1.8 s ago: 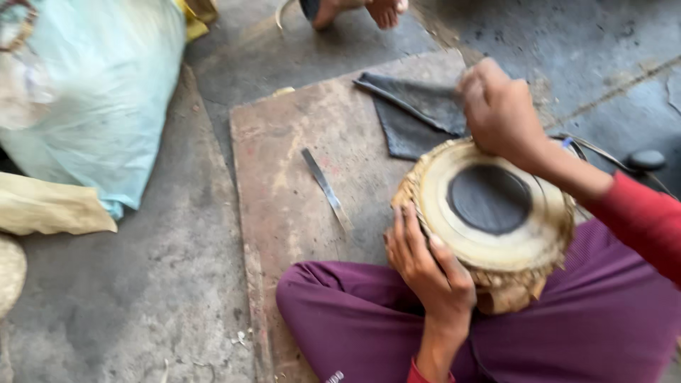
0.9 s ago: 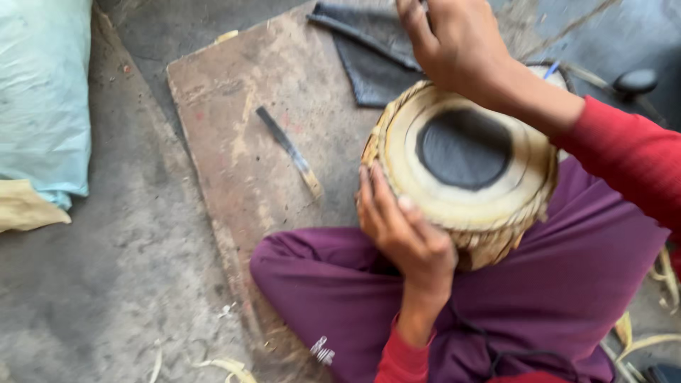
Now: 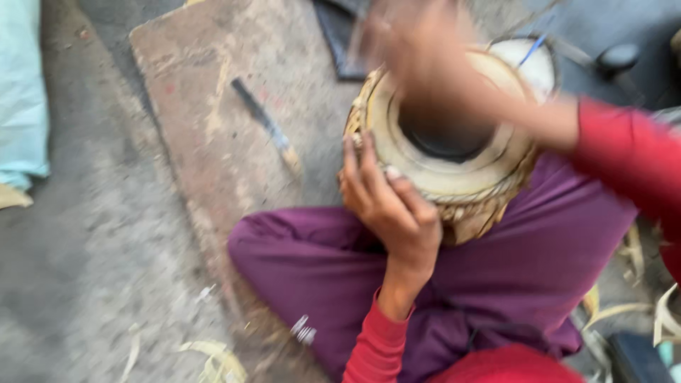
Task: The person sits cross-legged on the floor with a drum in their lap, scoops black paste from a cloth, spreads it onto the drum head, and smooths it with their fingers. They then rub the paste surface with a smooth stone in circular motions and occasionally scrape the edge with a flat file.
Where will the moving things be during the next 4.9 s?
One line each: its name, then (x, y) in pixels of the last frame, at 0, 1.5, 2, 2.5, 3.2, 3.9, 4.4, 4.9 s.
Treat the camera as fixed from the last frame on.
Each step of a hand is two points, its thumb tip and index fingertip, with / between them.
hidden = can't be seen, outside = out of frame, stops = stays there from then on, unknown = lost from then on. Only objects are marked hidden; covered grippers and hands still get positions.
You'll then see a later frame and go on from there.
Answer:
tabla drum with black center and braided rim: (443, 144) (452, 127) (452, 134) (448, 132) (454, 120) (451, 125) stops
left hand: (402, 176)/(365, 139) (397, 165)/(366, 139) (395, 161)/(364, 137) (397, 154)/(367, 128) (410, 144)/(393, 110) (417, 156)/(409, 113) (402, 161)/(403, 119) (402, 157)/(373, 114)

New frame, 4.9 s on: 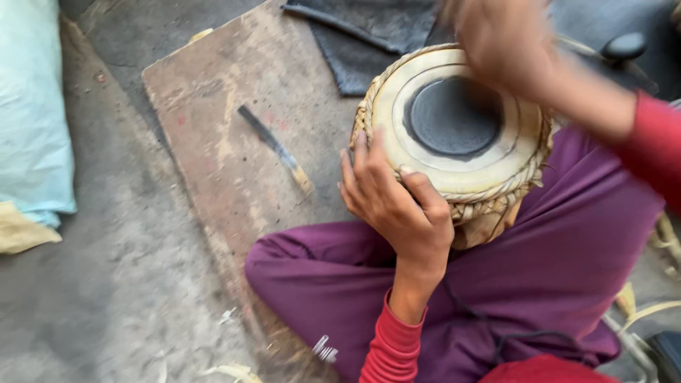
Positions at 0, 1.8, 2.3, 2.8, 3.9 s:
tabla drum with black center and braided rim: (454, 136) (452, 120) (452, 126) (449, 132) (465, 106)
smooth dark polishing stone: hidden (463, 108) (472, 137) (471, 117) (447, 102)
left hand: (407, 169)/(374, 129) (412, 150)/(378, 117) (410, 158)/(380, 123) (401, 166)/(375, 131) (417, 120)/(384, 87)
right hand: (459, 30)/(461, 8) (483, 24)/(483, 23) (496, 38)/(489, 28) (482, 87)/(475, 78) (437, 46)/(446, 15)

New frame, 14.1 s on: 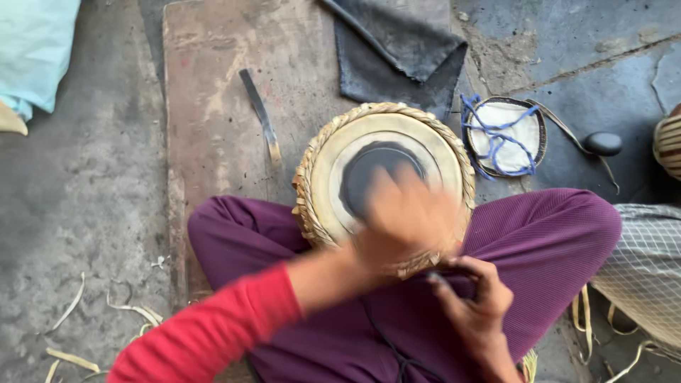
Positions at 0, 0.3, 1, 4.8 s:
tabla drum with black center and braided rim: (383, 189) (380, 188) (353, 182) (382, 191)
right hand: (420, 270)/(457, 240) (394, 278)/(458, 205) (368, 258)/(448, 200) (415, 289)/(434, 220)

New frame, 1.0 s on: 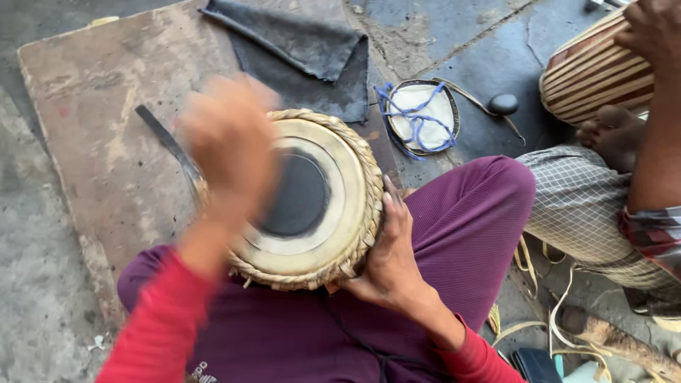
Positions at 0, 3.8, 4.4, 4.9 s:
tabla drum with black center and braided rim: (289, 198) (316, 206) stops
left hand: (271, 116)/(267, 131) (226, 124)/(225, 153) (241, 132)/(236, 179) (234, 135)/(224, 185)
right hand: (325, 270)/(384, 194) (374, 290)/(372, 222) (365, 293)/(364, 224) (383, 274)/(367, 243)

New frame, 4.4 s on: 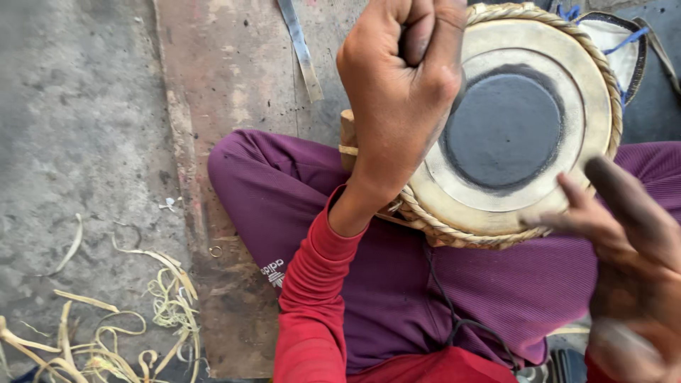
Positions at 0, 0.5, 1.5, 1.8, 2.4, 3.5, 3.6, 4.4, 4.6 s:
tabla drum with black center and braided rim: (498, 130) (498, 130) (498, 130) (498, 130) (498, 130) (491, 82) (495, 75) (483, 88) (461, 89)
smooth dark polishing stone: (452, 90) (435, 84) (379, 94) (381, 94) (386, 97) (332, 76) (328, 80) hidden hidden
left hand: outside/(410, 63) outside/(391, 67) (350, 9)/(335, 86) (361, 6)/(339, 86) (373, 11)/(349, 89) outside/(281, 57) (285, 8)/(276, 67) (443, 8)/(436, 33) (467, 19)/(454, 51)
right hand: (514, 255)/(569, 176) (531, 240)/(542, 199) (501, 261)/(617, 198) (515, 243)/(590, 186) (515, 268)/(648, 199) (478, 229)/(616, 120) (480, 227)/(615, 130) (456, 219)/(575, 99) (444, 214)/(561, 99)

